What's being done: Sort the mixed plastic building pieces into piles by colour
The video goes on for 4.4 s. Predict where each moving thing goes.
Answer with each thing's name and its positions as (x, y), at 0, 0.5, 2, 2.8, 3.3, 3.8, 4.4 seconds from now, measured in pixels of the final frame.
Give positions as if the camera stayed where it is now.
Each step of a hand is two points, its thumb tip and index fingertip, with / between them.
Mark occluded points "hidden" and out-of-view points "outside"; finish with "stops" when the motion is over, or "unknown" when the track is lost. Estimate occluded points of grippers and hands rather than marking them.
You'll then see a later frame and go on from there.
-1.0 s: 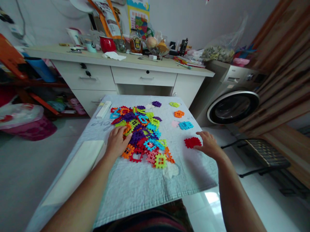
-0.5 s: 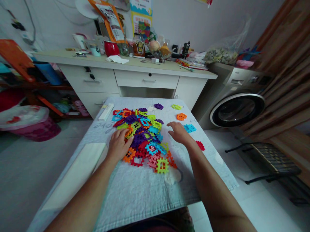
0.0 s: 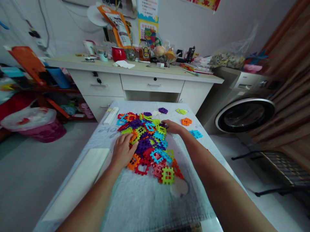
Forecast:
purple plastic building piece: (164, 124) (164, 112) stops
lime green plastic building piece: (169, 153) (169, 153) (163, 127) (183, 111) (181, 110) stops
right hand: (167, 131)/(160, 125) (164, 118)/(165, 112) (168, 130)/(166, 127) (187, 112)/(187, 113) unknown

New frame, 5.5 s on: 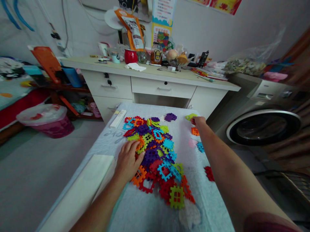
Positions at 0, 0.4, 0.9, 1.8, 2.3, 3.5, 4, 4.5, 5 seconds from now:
lime green plastic building piece: (165, 129) (165, 129) (165, 129) (176, 128) (177, 128) (189, 118) stops
right hand: (190, 117)/(192, 117) (192, 119)/(193, 117) (183, 123)/(183, 121) (183, 132)/(178, 129) (181, 133)/(177, 126) (192, 121)/(192, 118) (189, 124)/(187, 121) (179, 123)/(175, 121) (170, 129)/(169, 127)

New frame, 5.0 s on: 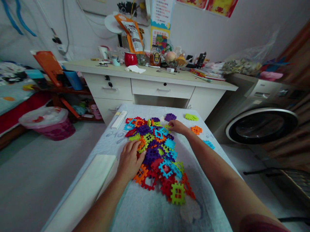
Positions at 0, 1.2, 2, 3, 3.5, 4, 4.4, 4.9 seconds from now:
lime green plastic building piece: (167, 127) (188, 117) (191, 117) stops
light blue plastic building piece: (170, 143) (170, 143) (170, 143) (181, 132) (213, 145) (217, 152) stops
light blue plastic building piece: hidden hidden hidden (177, 145) (177, 145) (177, 145) (177, 145) (185, 145)
right hand: (171, 129)/(169, 127) (187, 121)/(191, 117) unknown

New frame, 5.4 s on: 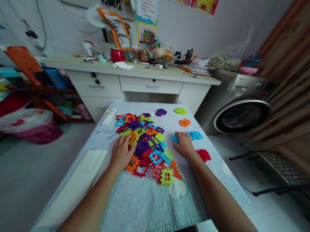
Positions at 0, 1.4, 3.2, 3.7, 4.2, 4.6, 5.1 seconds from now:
light blue plastic building piece: (175, 138) (187, 133) stops
lime green plastic building piece: (159, 137) (159, 137) (178, 110) stops
right hand: (174, 141)/(175, 133) (161, 144)/(162, 135) (179, 111)/(182, 111) (180, 109)/(180, 108) unknown

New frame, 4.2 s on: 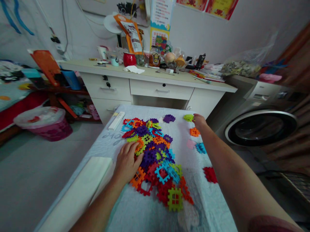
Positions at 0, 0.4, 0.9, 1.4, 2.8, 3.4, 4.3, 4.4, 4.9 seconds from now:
purple plastic building piece: (168, 139) (168, 139) (168, 138) (172, 120) (169, 118) hidden hidden hidden hidden
purple plastic building piece: (154, 121) (154, 121) (154, 121) (154, 121) (153, 123) (165, 118) (167, 117) stops

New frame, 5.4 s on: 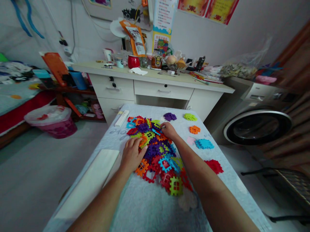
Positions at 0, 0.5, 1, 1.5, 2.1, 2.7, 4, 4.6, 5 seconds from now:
lime green plastic building piece: (162, 127) (164, 126) (190, 117) (192, 115) (190, 116) (190, 116) hidden hidden hidden
lime green plastic building piece: (156, 122) (156, 122) (156, 122) (156, 122) (156, 122) (155, 121) (191, 115) stops
right hand: (163, 130)/(160, 128) (164, 129)/(163, 128) (190, 118)/(193, 117) (194, 115)/(196, 114) (194, 118)/(196, 117) (157, 124)/(156, 123) (194, 113)/(194, 113) (194, 118)/(196, 116) (180, 127)/(179, 125)

